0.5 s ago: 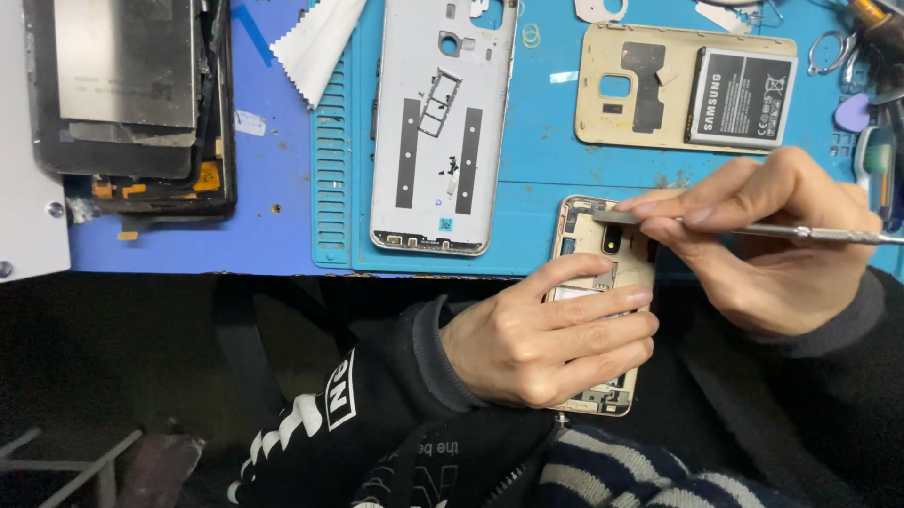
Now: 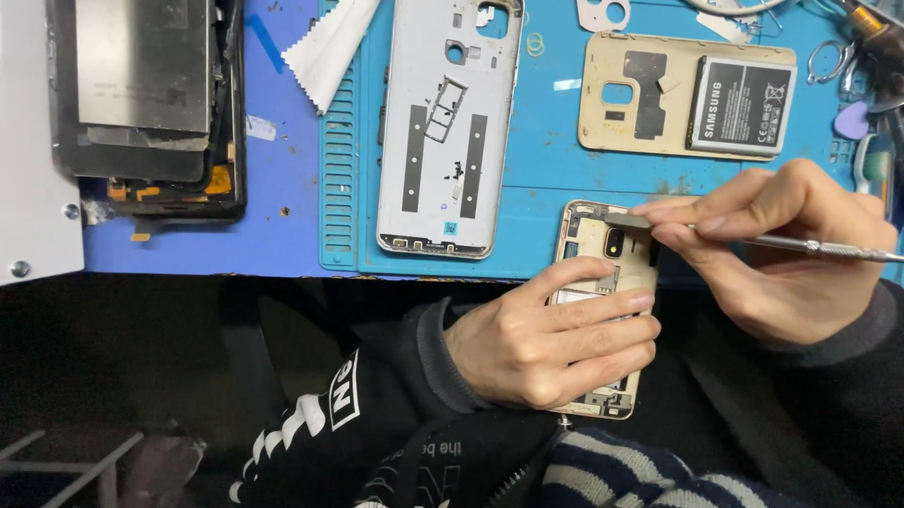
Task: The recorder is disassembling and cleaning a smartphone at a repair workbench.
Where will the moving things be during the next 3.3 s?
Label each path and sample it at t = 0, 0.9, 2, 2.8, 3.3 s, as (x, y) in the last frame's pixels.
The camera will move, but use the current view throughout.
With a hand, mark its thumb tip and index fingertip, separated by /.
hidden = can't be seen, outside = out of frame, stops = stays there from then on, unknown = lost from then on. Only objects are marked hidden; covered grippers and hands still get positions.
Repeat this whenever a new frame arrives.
metal pry tool: (770, 241) (748, 269) (739, 303) (750, 338) (744, 316)
right hand: (660, 221)/(724, 223) (645, 230)/(699, 234) (638, 238)/(684, 249) (632, 243)/(675, 261) (631, 252)/(668, 267)

